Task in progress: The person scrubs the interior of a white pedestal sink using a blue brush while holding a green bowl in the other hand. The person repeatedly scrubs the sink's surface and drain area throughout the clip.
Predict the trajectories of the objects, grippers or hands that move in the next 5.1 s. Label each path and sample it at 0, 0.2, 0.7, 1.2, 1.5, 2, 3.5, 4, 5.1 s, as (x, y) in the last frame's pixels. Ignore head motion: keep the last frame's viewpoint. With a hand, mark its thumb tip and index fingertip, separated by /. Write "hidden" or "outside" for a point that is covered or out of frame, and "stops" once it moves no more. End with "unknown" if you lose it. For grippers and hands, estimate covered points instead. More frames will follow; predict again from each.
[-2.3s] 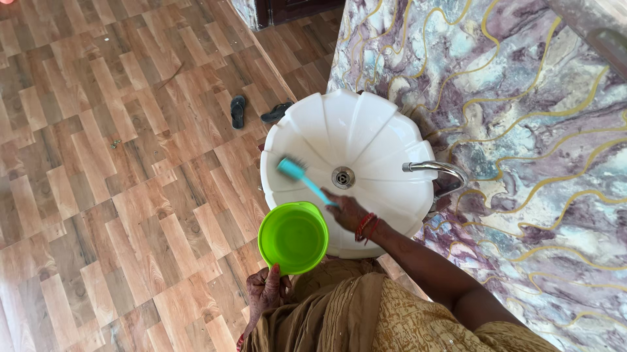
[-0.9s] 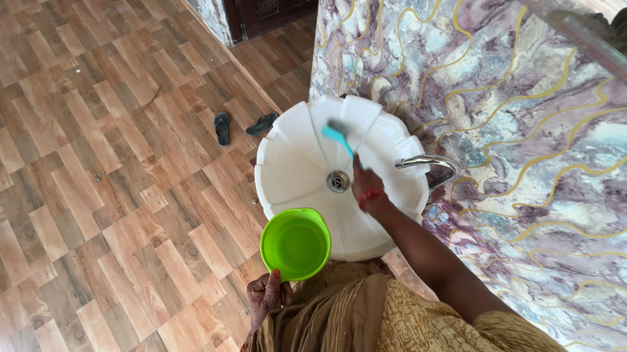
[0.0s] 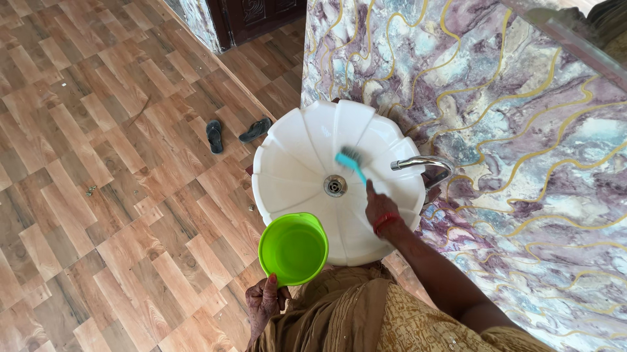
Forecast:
blue scrub brush: (356, 167) (359, 136) (370, 160) (358, 185) (389, 183) (391, 201) (347, 203) (329, 220) (289, 199)
green plastic bowl with handle: (293, 248) (297, 251) (294, 248) (289, 244) (289, 244) (291, 241) (293, 242) (248, 257) (259, 243)
left hand: (271, 275)/(285, 294) (275, 276)/(287, 297) (276, 276)/(287, 295) (274, 274)/(286, 291) (275, 274)/(289, 291) (277, 272)/(290, 289) (279, 274)/(295, 288) (236, 296)/(257, 306) (238, 271)/(250, 289)
right hand: (372, 201)/(372, 177) (373, 183)/(375, 156) (377, 198)/(384, 176) (376, 216)/(375, 194) (407, 204)/(410, 194) (420, 212)/(416, 208) (378, 221)/(369, 209) (360, 241)/(350, 223) (317, 223)/(313, 209)

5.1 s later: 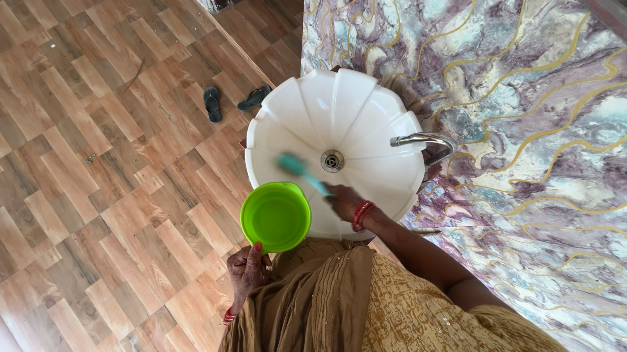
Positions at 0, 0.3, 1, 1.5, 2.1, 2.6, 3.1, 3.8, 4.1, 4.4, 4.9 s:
blue scrub brush: (303, 173) (283, 162) (305, 153) (296, 141) (326, 148) (330, 141) (333, 128) (340, 160) (360, 112) (363, 134) (382, 146)
left hand: (255, 245)/(266, 262) (261, 242)/(271, 263) (263, 242)/(271, 263) (265, 240)/(273, 261) (268, 239)/(277, 260) (266, 240)/(276, 260) (266, 239)/(274, 261) (265, 239)/(271, 261) (262, 239)/(269, 261) (259, 238)/(265, 260) (254, 236)/(260, 259)
right hand: (331, 198)/(326, 184) (313, 191)/(307, 175) (327, 180)/(321, 164) (323, 174)/(320, 155) (349, 174)/(345, 159) (350, 171)/(348, 153) (352, 162)/(351, 140) (360, 191)/(359, 176) (371, 161)/(375, 138) (370, 179)/(378, 153) (390, 189)/(399, 165)

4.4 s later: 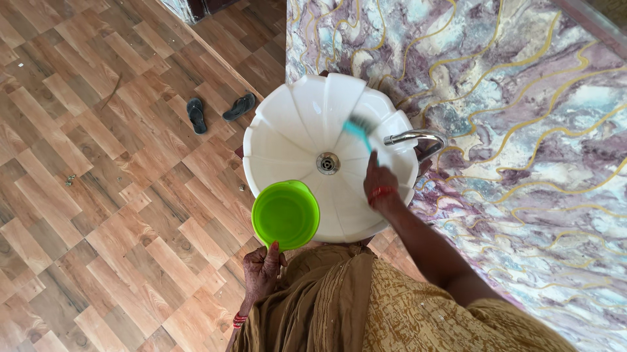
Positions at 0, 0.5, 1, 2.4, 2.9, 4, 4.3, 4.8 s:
blue scrub brush: (362, 135) (382, 145) (384, 151) (367, 177) (361, 175) (335, 191) (340, 181) (329, 174)
green plastic bowl with handle: (285, 215) (282, 214) (282, 211) (282, 211) (283, 210) (278, 217) (257, 225) (270, 230)
left hand: (275, 244)/(283, 265) (271, 243)/(278, 264) (271, 241)/(275, 263) (270, 239)/(275, 262) (271, 237)/(276, 260) (262, 247)/(270, 266) (246, 260)/(261, 274) (255, 264)/(267, 283)
right hand: (372, 178)/(378, 152) (393, 186)/(399, 162) (396, 192)/(403, 169) (394, 194)/(393, 187) (391, 196)/(385, 187) (366, 212)/(356, 197) (367, 210)/(359, 193) (347, 202)/(345, 188)

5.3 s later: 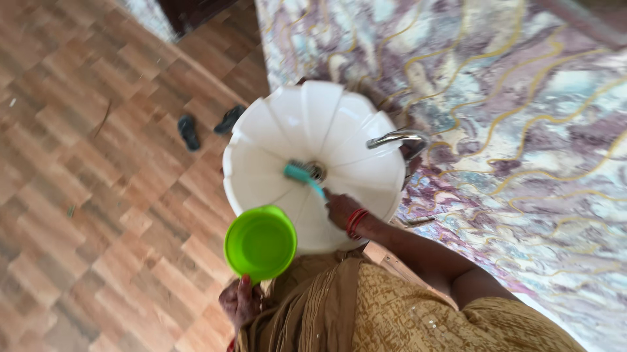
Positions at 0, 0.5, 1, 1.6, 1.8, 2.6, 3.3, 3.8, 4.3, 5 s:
blue scrub brush: (307, 179) (302, 170) (305, 164) (284, 153) (280, 152) (311, 154) (319, 115) (337, 117) (354, 125) (339, 158)
green plastic bowl with handle: (261, 243) (260, 235) (261, 221) stops
left hand: (243, 276)/(256, 293) (239, 259)/(250, 275) (236, 244)/(240, 266) (242, 248)/(245, 271) (242, 250)/(248, 271) (246, 254)/(255, 274) (248, 254)/(257, 275) (249, 254)/(257, 276) (248, 254)/(255, 275) (244, 251)/(252, 273)
right hand: (330, 210)/(327, 188) (319, 204)/(321, 180) (327, 193)/(323, 173) (313, 184)/(308, 165) (307, 181)/(301, 161) (331, 184)/(329, 163) (342, 160)/(339, 133) (354, 163)/(356, 134) (363, 173)/(370, 143) (354, 198)/(359, 171)

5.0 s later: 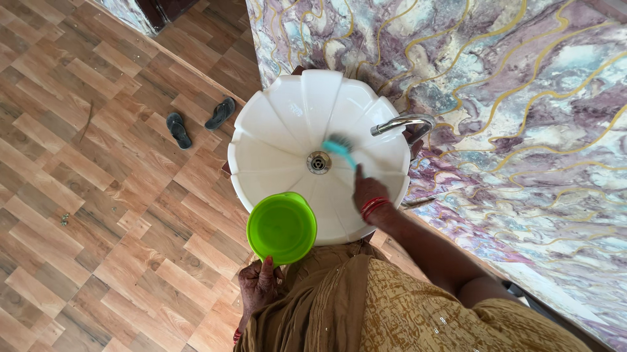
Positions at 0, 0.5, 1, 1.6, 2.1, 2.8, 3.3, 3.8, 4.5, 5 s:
blue scrub brush: (344, 153) (351, 163) (374, 161) (395, 171) (389, 192) (355, 191) (341, 205) (321, 196) (296, 183) (284, 179)
green plastic bowl with handle: (281, 229) (283, 226) (283, 225) (281, 224) (282, 225) (282, 224) (280, 223) (242, 240) (269, 233) (275, 234)
left hand: (268, 257)/(278, 278) (269, 255)/(279, 275) (270, 255)/(279, 275) (268, 255)/(278, 274) (269, 254)/(278, 275) (270, 253)/(282, 274) (268, 255)/(280, 270) (235, 282)/(253, 291) (259, 267)/(274, 282) (264, 265)/(276, 282)
right hand: (363, 190)/(365, 163) (369, 191)/(369, 168) (392, 192)/(394, 170) (426, 185)/(424, 180) (423, 192)/(412, 185) (395, 196)/(379, 185) (381, 212)/(367, 201) (357, 214)/(345, 201) (318, 204)/(311, 188) (316, 203)/(306, 186)

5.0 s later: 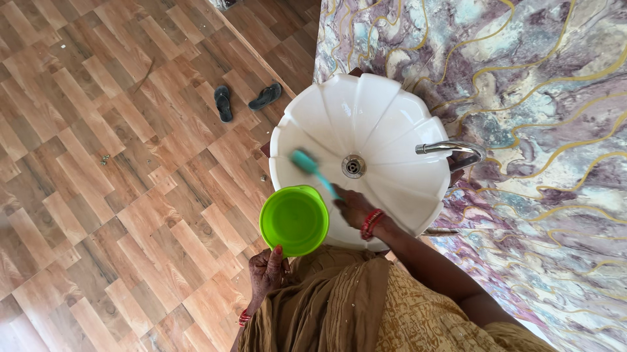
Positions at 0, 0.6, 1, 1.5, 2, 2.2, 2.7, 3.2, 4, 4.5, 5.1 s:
blue scrub brush: (315, 171) (302, 161) (334, 162) (341, 162) (345, 162) (320, 142) (323, 146) (341, 142) (351, 152) (347, 135) (363, 141)
green plastic bowl with handle: (294, 221) (295, 219) (300, 217) (300, 214) (299, 212) stops
left hand: (277, 248)/(284, 268) (281, 246)/(288, 267) (288, 244)/(295, 266) (288, 242)/(297, 261) (290, 240)/(301, 260) (292, 241)/(303, 260) (299, 239)/(307, 258) (297, 238)/(305, 259) (296, 237)/(308, 254) (306, 237)/(319, 253) (305, 237)/(320, 251)
right hand: (340, 203)/(334, 184) (324, 197)/(321, 178) (354, 193)/(351, 174) (363, 192)/(359, 171) (370, 191)/(365, 171) (349, 170)/(342, 152) (351, 172)/(342, 154) (365, 177)/(359, 154) (379, 179)/(372, 158) (377, 161)/(369, 141) (390, 169)/(383, 145)

